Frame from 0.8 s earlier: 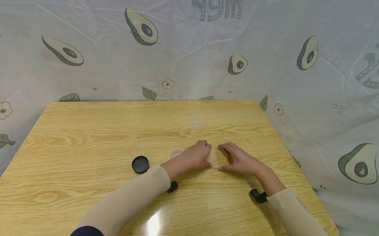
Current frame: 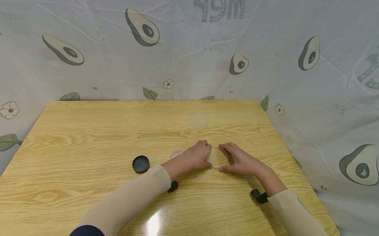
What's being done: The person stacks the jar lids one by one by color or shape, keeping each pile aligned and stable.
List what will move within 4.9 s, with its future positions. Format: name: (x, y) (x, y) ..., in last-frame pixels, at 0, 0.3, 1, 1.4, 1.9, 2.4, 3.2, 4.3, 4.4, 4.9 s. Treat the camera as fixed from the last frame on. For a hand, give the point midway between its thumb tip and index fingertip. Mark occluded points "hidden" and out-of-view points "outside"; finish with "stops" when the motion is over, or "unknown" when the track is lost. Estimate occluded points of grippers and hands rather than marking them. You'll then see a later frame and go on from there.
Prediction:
clear round plastic lid: (199, 121) (199, 121) (199, 121) (199, 121) (200, 122) (199, 122) (199, 124) (208, 131) (209, 135) (213, 142)
left hand: (214, 158) (215, 154) (199, 126) (195, 123) (197, 123) (196, 124) (196, 125) (205, 132) (206, 134) (210, 142)
right hand: (222, 157) (222, 152) (212, 124) (210, 122) (207, 123) (206, 124) (205, 125) (215, 132) (217, 135) (221, 144)

